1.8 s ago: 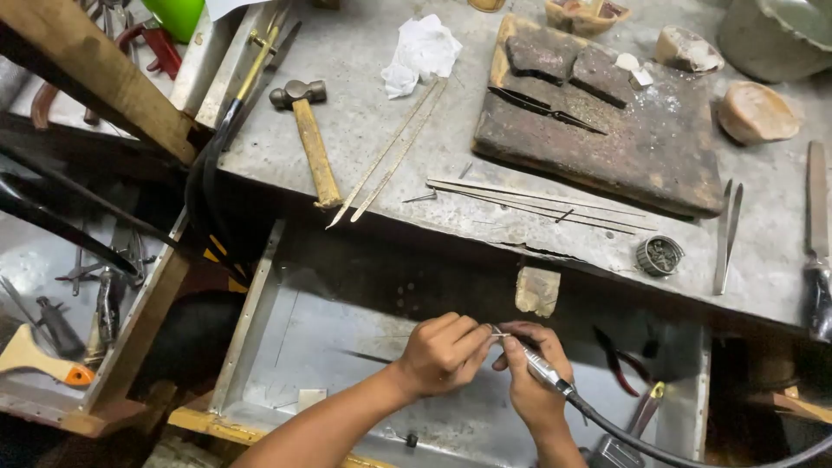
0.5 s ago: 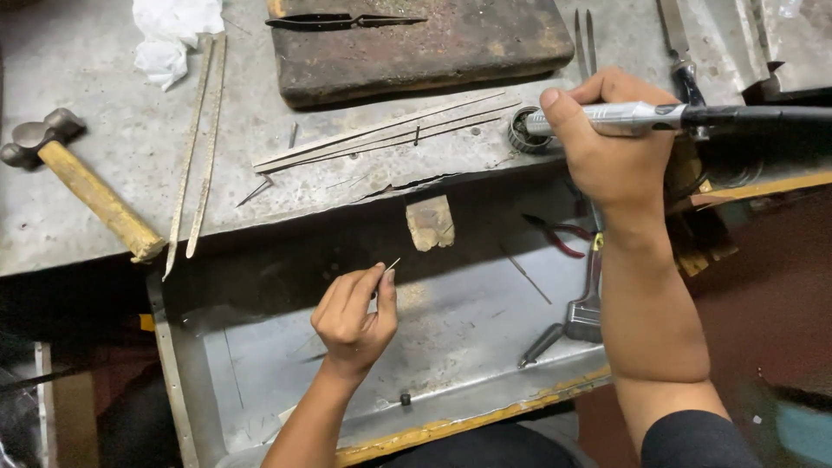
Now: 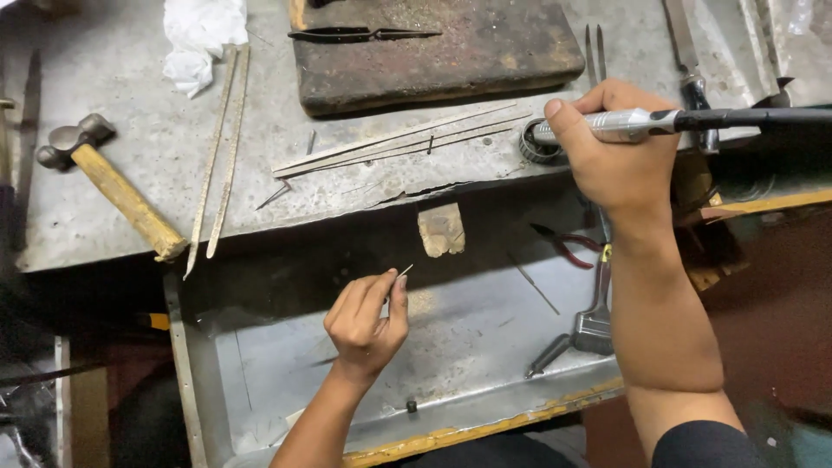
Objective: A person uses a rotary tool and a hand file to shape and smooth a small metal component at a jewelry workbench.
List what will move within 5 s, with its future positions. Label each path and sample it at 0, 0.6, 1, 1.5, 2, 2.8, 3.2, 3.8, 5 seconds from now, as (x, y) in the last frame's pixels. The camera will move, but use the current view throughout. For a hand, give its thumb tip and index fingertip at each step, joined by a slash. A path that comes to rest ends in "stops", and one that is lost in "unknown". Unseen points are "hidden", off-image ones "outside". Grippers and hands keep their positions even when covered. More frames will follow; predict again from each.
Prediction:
silver rotary tool handpiece: (614, 126) (540, 320) (515, 318) (516, 317) (472, 293) (462, 292) (463, 291) stops
thin flat metal strip: (404, 272) (405, 271) (397, 264) (414, 237) (422, 240) stops
left hand: (398, 276)/(396, 274) (400, 276)/(396, 275) (388, 273)/(390, 265) (406, 252)/(412, 245) (413, 253)/(426, 265) (401, 262)/(402, 276) (403, 271)/(412, 265) (408, 272)/(412, 259) (402, 276)/(409, 269)
right hand: (551, 98)/(570, 132) (521, 320)/(512, 293) (493, 323)/(479, 295) (469, 309)/(491, 288) (429, 277)/(458, 256) (425, 275)/(454, 259) (427, 274)/(455, 258) (427, 271)/(454, 256) (428, 270)/(462, 257)

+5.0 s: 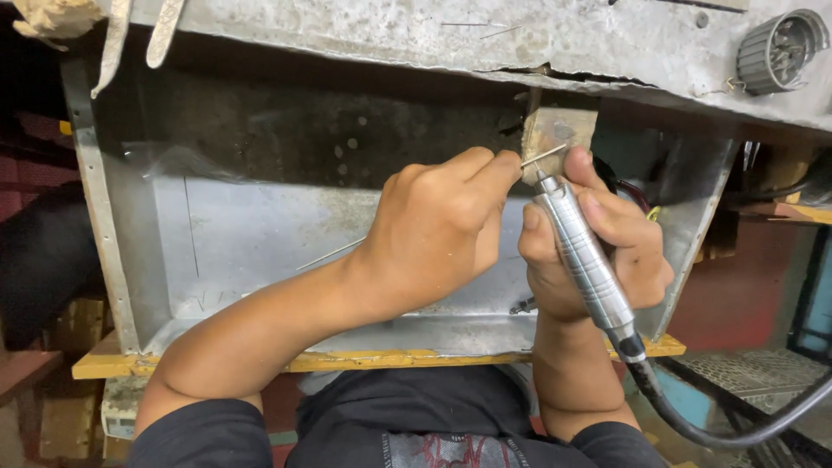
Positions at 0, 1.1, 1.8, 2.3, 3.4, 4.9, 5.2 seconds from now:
left hand: (473, 198)/(492, 194) (487, 196)/(511, 163) (479, 195)/(508, 176) (479, 200)/(511, 161) stops
right hand: (531, 212)/(589, 209) (529, 203)/(583, 210) (532, 214)/(591, 210) (531, 202)/(587, 209) (532, 202)/(588, 207) (531, 202)/(585, 206) (538, 184)/(585, 205)

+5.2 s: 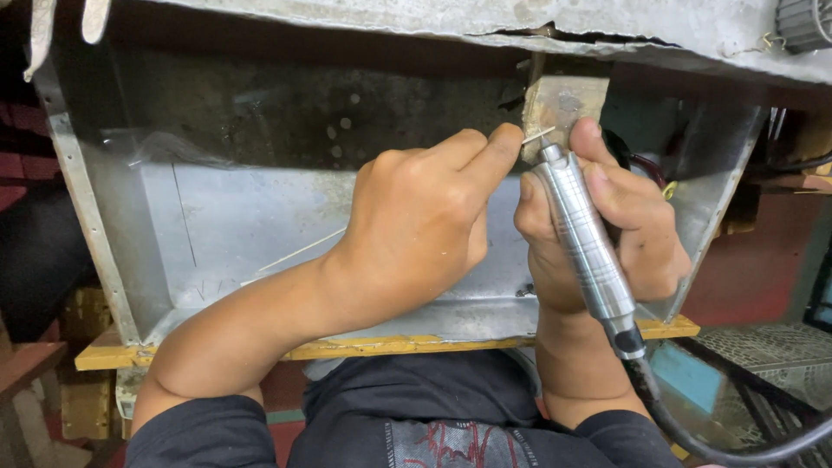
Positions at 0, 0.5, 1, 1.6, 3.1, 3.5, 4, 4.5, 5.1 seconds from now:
silver rotary tool handpiece: (586, 243) (596, 247) (593, 244) (688, 270) (642, 261) (659, 261) (669, 263) stops
thin flat metal strip: (533, 137) (534, 135) (536, 135) (533, 113) (492, 138) (496, 154) (503, 156) (510, 143) (516, 151)
left hand: (463, 187)/(511, 133) (463, 183)/(513, 134) (458, 185)/(509, 132) (489, 161)/(518, 150) (380, 201)/(438, 199) (437, 209)/(390, 192) (437, 216)/(430, 197) (415, 204)/(420, 131) (423, 251)/(442, 182)
right hand: (539, 165)/(591, 187) (534, 190)/(599, 189) (529, 183)/(595, 187) (641, 210)/(657, 204) (631, 231)/(620, 226) (651, 232)/(633, 227) (663, 232)/(650, 224) (662, 226)/(656, 208) (656, 229)/(659, 211)

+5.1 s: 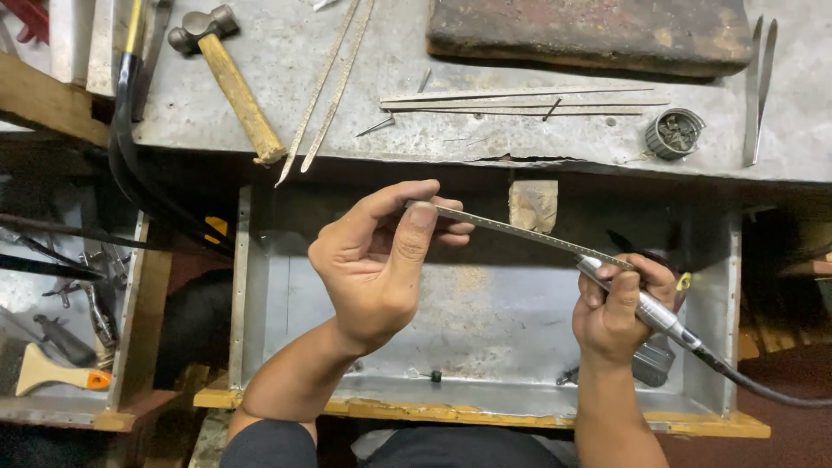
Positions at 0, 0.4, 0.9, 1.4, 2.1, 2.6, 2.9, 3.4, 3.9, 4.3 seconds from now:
silver rotary tool handpiece: (643, 303) (641, 304) (636, 304) (650, 309) (650, 318) (627, 314) (617, 320) (622, 329) (611, 326) (623, 337)
thin flat metal strip: (517, 231) (513, 222) (485, 142) (523, 115) (523, 115) hidden hidden hidden hidden hidden
thin flat metal strip: (345, 78) (345, 78) (345, 78) (345, 78) (345, 78) (345, 78) (345, 78) (345, 78) (329, 92) (500, 361)
left hand: (428, 208)/(437, 190) (429, 198)/(433, 187) (359, 165)/(364, 163) (384, 98)/(271, 47) (406, 292)/(443, 272) (413, 349)/(403, 353) (399, 312)/(385, 291) (308, 98)/(338, 100) (292, 123)/(315, 105) (473, 369)/(477, 362)
right hand: (627, 276)/(629, 266) (624, 274)/(627, 266) (617, 280)/(609, 269) (628, 278)/(621, 277) (630, 283)/(617, 284) (601, 278)/(593, 281) (589, 286)/(583, 287) (595, 293)/(587, 299) (587, 293)/(580, 295) (612, 318)/(595, 275)

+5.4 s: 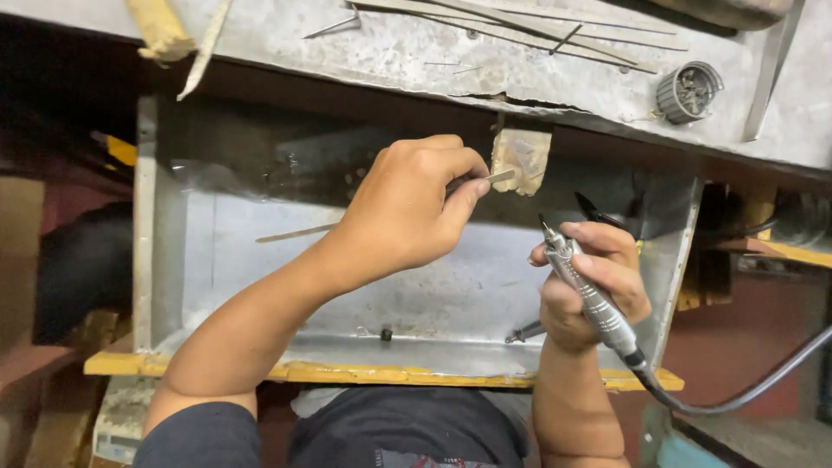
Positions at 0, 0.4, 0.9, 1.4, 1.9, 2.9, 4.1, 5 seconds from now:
silver rotary tool handpiece: (591, 296) (567, 244) (530, 237) (530, 231) stops
thin flat metal strip: (491, 179) (479, 176) (490, 169) (494, 169) (488, 166) (491, 160) (497, 163) (498, 164)
left hand: (478, 185)/(481, 188) (464, 179)/(472, 185) (462, 191)/(453, 200) (463, 194)/(461, 192) (459, 190)/(454, 197) (465, 180)/(470, 188) (468, 188)/(478, 169) (467, 188)/(480, 163)
right hand: (561, 291)/(577, 264) (518, 206)/(568, 193) (490, 203)/(535, 204) (491, 199)/(537, 204) (492, 201)/(542, 206) (489, 197)/(538, 199) stops

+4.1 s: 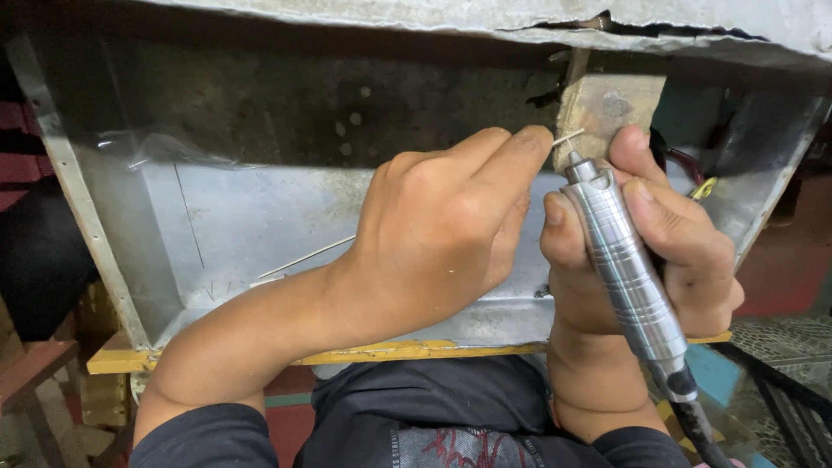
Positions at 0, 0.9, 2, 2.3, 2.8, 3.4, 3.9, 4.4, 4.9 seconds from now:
left hand: (516, 180)/(534, 150) (513, 178)/(536, 141) (507, 177)/(539, 140) (510, 172)/(539, 138) (525, 169)/(504, 200) (511, 177)/(536, 160) (511, 177)/(536, 149) (510, 175)/(538, 162) (506, 180)/(533, 152)

